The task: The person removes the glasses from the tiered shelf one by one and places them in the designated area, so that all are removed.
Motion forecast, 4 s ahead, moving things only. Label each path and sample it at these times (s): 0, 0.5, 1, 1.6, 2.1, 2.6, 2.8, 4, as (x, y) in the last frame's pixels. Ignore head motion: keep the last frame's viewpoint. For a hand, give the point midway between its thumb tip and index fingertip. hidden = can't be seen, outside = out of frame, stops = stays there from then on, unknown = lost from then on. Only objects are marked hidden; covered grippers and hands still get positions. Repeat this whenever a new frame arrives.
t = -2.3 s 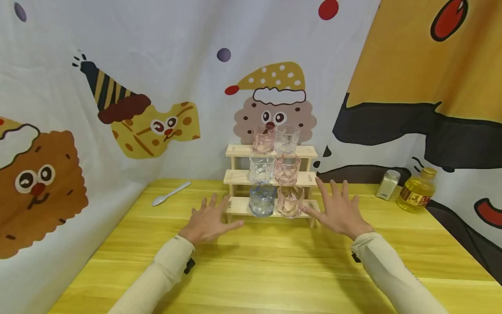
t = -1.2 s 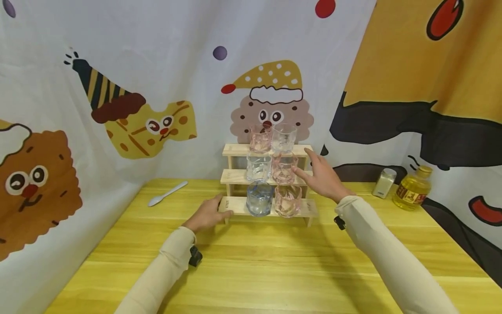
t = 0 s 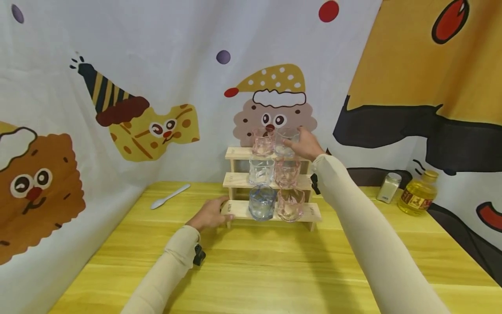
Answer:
clear glass tumbler: (286, 142) (286, 142) (287, 141) (295, 138) (307, 138) (320, 143) (323, 146) (335, 169)
right hand: (292, 133) (290, 133) (289, 132) (299, 127) (312, 126) (325, 132) (330, 136) (341, 160)

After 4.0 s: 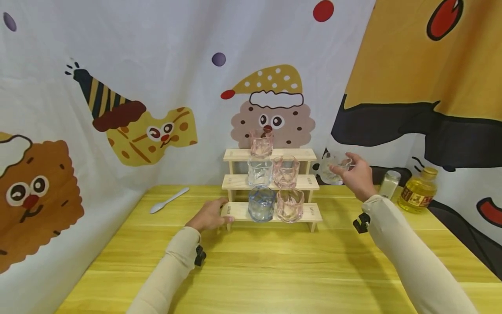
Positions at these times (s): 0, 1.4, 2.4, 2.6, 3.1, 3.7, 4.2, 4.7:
clear glass tumbler: (333, 168) (330, 186) stops
right hand: (340, 159) (335, 181) (335, 182) (336, 182) (343, 168) (313, 150) (291, 145) (274, 140)

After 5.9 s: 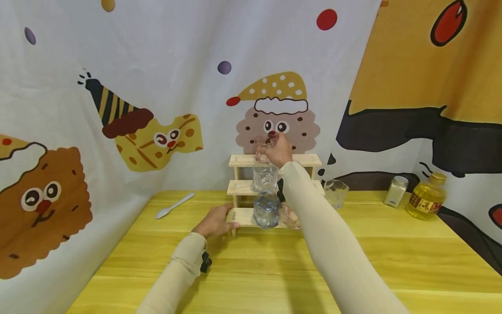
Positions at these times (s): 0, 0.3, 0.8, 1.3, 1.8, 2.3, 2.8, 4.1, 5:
pink glass tumbler: (265, 150) (266, 150) (268, 147) (271, 142) (285, 141) (301, 147) (321, 154) (363, 179) (365, 199)
right hand: (267, 141) (267, 141) (270, 138) (274, 132) (289, 130) (305, 136) (326, 142) (370, 170) (371, 191)

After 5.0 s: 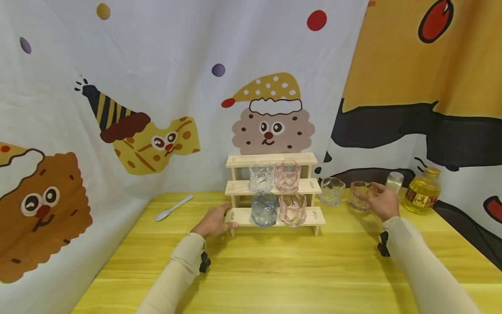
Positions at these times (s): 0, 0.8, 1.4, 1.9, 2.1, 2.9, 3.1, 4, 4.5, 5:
pink glass tumbler: (361, 195) (355, 195) (351, 192) stops
pink glass tumbler: (287, 178) (287, 178) (287, 178) (287, 178) (287, 178) (287, 178) (287, 178) (286, 178) (291, 175) (301, 173)
right hand: (367, 188) (362, 189) (361, 187) (353, 171) (341, 163) (297, 169) (293, 169) (288, 168) (293, 166) (304, 162)

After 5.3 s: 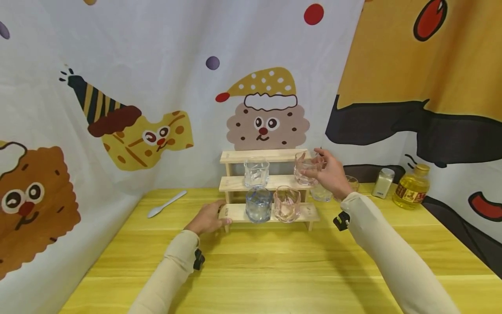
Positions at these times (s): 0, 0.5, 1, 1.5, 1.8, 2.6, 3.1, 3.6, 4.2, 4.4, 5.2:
pink glass tumbler: (307, 168) (330, 171) (357, 175) (375, 184) (377, 189) (371, 196) stops
right hand: (310, 159) (332, 160) (359, 165) (380, 175) (384, 181) (378, 190) (377, 188) (378, 187) (357, 173) (340, 172) (296, 166)

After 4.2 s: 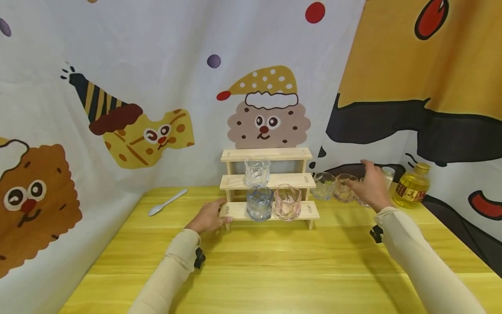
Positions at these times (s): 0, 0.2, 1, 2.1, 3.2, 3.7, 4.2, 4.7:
clear glass tumbler: (257, 173) (257, 173) (257, 173) (257, 173) (258, 171) (270, 167) (294, 165) (322, 173)
right hand: (358, 171) (341, 171) (296, 165) (260, 164) (258, 161) (270, 156) (294, 154) (323, 161)

